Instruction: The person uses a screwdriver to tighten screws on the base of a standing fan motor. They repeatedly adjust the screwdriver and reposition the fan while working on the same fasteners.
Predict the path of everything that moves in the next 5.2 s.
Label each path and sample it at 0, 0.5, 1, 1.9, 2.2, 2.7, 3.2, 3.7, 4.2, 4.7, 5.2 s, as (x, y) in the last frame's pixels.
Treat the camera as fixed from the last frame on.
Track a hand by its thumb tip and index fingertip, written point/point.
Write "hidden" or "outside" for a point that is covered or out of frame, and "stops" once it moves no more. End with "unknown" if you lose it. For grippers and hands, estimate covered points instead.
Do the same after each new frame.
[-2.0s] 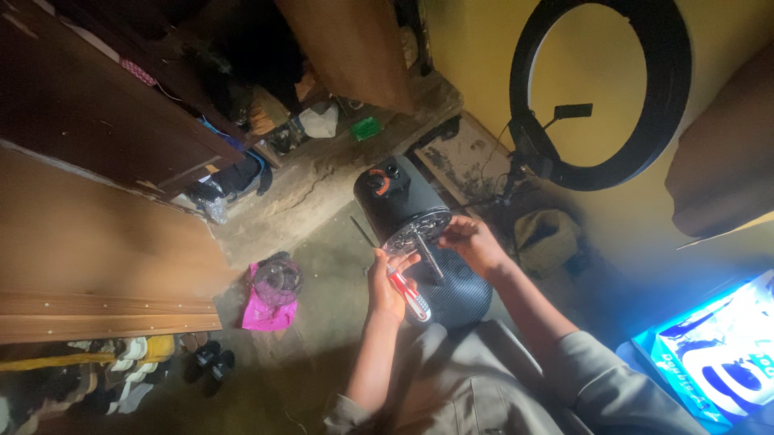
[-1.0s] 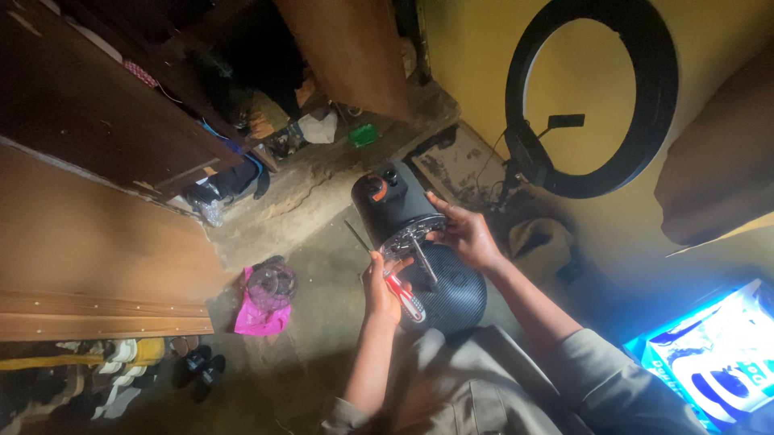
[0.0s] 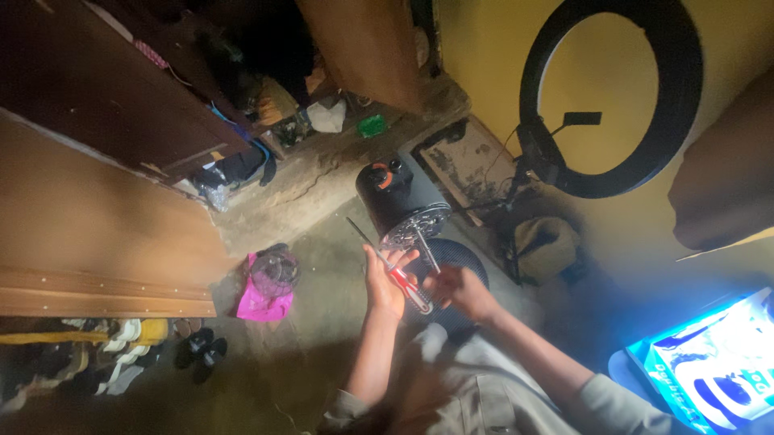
red-handled screwdriver: (395, 273) (429, 311) (455, 321) (447, 312) (443, 310) (436, 307) (436, 303) (435, 304) (438, 307) (433, 309) (431, 306)
left hand: (366, 247)/(396, 241) (377, 274)/(383, 260) (419, 274)/(422, 265) (413, 261)/(415, 254) (411, 260)/(414, 253) (417, 257)/(429, 265) (402, 259)/(410, 258) (395, 255)/(393, 243) (386, 202)/(365, 187) (377, 204)/(385, 196) (408, 260)/(419, 260)
right hand: (428, 284)/(428, 280) (451, 333)/(444, 328) (470, 342)/(463, 348) (463, 331)/(453, 330) (466, 329)/(451, 328) (457, 332)/(450, 330) (457, 323)/(447, 331) (457, 321)/(447, 330) (453, 327)/(446, 332) stops

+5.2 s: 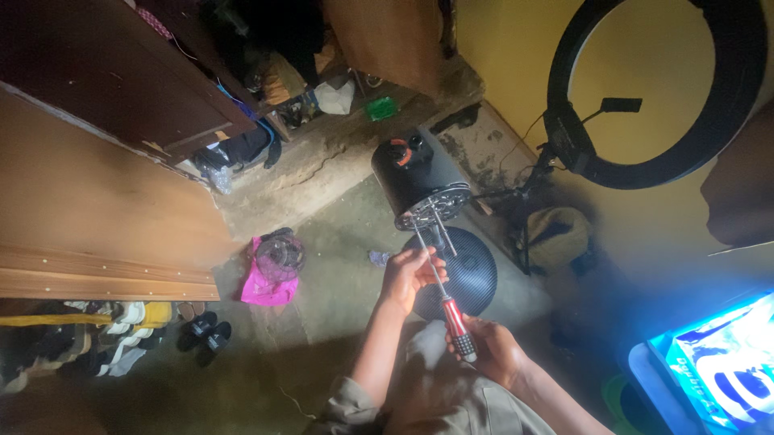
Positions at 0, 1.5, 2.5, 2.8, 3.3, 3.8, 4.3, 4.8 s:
left hand: (422, 251)/(432, 251) (426, 246)/(429, 248) (420, 242)/(424, 244) (421, 239)/(426, 242) (423, 241)/(430, 242) (435, 232)/(450, 243) (451, 237)/(463, 251) (458, 239)/(474, 255)
right hand: (466, 315)/(453, 324) (454, 306)/(447, 314) (450, 315)/(443, 316) (446, 316)/(451, 312) (448, 313)/(449, 313) (457, 309)/(457, 317) (454, 315)/(455, 317) (459, 316)/(453, 315)

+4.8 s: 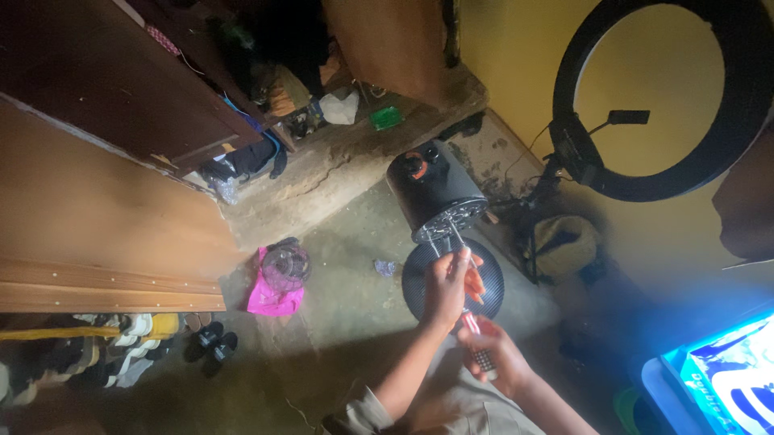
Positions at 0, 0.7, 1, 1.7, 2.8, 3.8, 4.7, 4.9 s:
red-handled screwdriver: (466, 312) (471, 316) (472, 315) (470, 307) (483, 309) (468, 307) (460, 307) (461, 305)
left hand: (465, 250)/(481, 265) (468, 255)/(482, 272) (467, 257)/(483, 275) (463, 248)/(479, 266) (470, 255)/(478, 269) (440, 266)/(446, 268) (428, 257)/(435, 258) (429, 254)/(434, 256)
right hand: (467, 327)/(461, 326) (473, 334)/(475, 331) (485, 320)/(477, 334) (479, 320)/(470, 329) (488, 325)/(492, 328) (467, 333)/(476, 325) (472, 324)/(464, 321) (468, 335)/(470, 313)

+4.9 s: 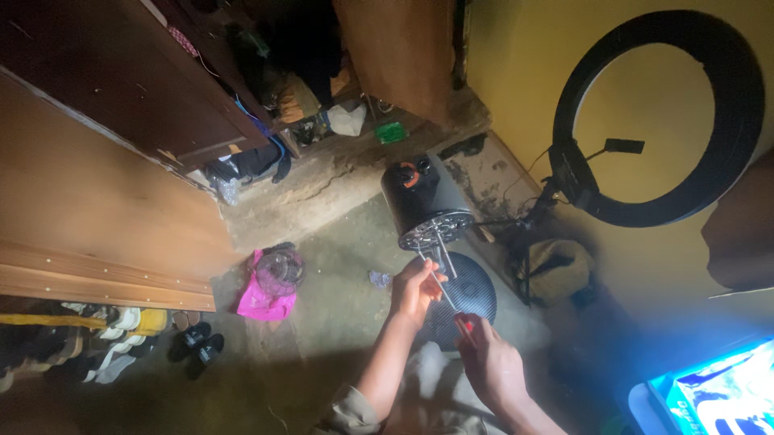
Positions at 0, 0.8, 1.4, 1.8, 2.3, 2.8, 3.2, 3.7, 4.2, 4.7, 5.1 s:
right hand: (461, 342)/(465, 320) (465, 321)/(454, 323) (447, 340)/(448, 334) (451, 332)/(442, 337) (462, 324)/(443, 327) (474, 322)/(446, 328) (475, 323)/(448, 327) (477, 324)/(451, 328) (458, 335)/(455, 335) (462, 340)/(457, 328) (463, 338)/(458, 327)

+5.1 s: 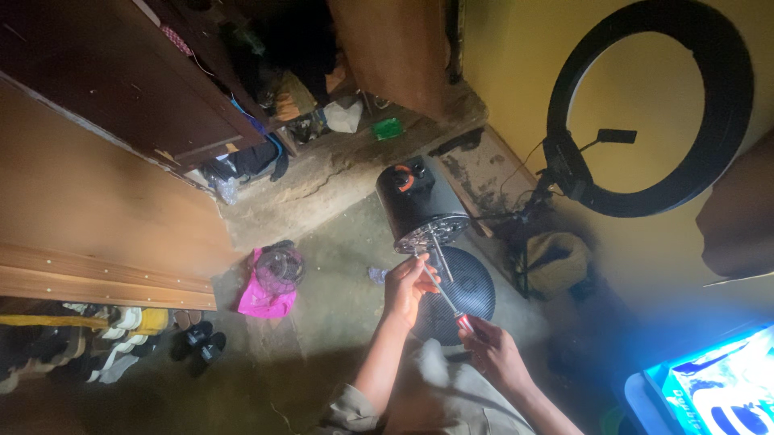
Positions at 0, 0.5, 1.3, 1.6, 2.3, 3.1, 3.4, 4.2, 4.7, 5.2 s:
red-handled screwdriver: (457, 314) (456, 312) (451, 315) (459, 309) (450, 315) (534, 307) (533, 302) (527, 314) (522, 316) (493, 291)
left hand: (420, 260)/(428, 256) (421, 258)/(428, 257) (435, 266)/(445, 278) (455, 264)/(467, 273) (451, 265)/(462, 273) (544, 308)/(551, 323) (541, 295)/(546, 305) (532, 310)/(536, 318) (529, 311)/(531, 320) (509, 281)/(507, 291)
right hand: (461, 332)/(456, 321) (465, 327)/(458, 336) (454, 344)/(462, 329) (465, 334)/(470, 322) (464, 325)/(453, 333) (538, 344)/(544, 323) (613, 347)/(607, 342) (731, 337)/(741, 337) (680, 313)/(677, 312) (542, 294)/(537, 292)

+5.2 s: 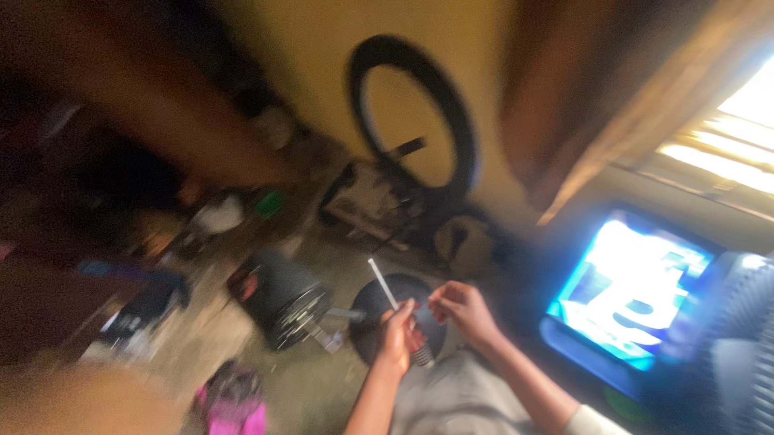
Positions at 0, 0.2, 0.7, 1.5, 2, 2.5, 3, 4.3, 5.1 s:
red-handled screwdriver: (402, 317) (391, 341) (286, 385) (319, 288) (310, 285) (287, 315) (324, 359) (318, 347) (312, 342)
black standing fan with exposed motor: (281, 298) (281, 298) (281, 298) (286, 292) (278, 303) (257, 303) (281, 302) (265, 309) (266, 305)
left hand: (409, 300)/(415, 308) (387, 316)/(398, 327) (281, 361)/(301, 368) (329, 296)/(324, 287) (309, 299)/(308, 288) (299, 301)/(298, 303) (334, 334)/(348, 343) (327, 331)/(321, 314) (322, 325)/(318, 310)
right hand: (436, 300)/(432, 299) (419, 308)/(416, 308) (382, 323)/(380, 321) (348, 318)/(334, 295) (342, 320)/(332, 299) (359, 312)/(354, 303) (367, 299)/(357, 288) (334, 315)/(329, 305) (352, 299)/(339, 292)

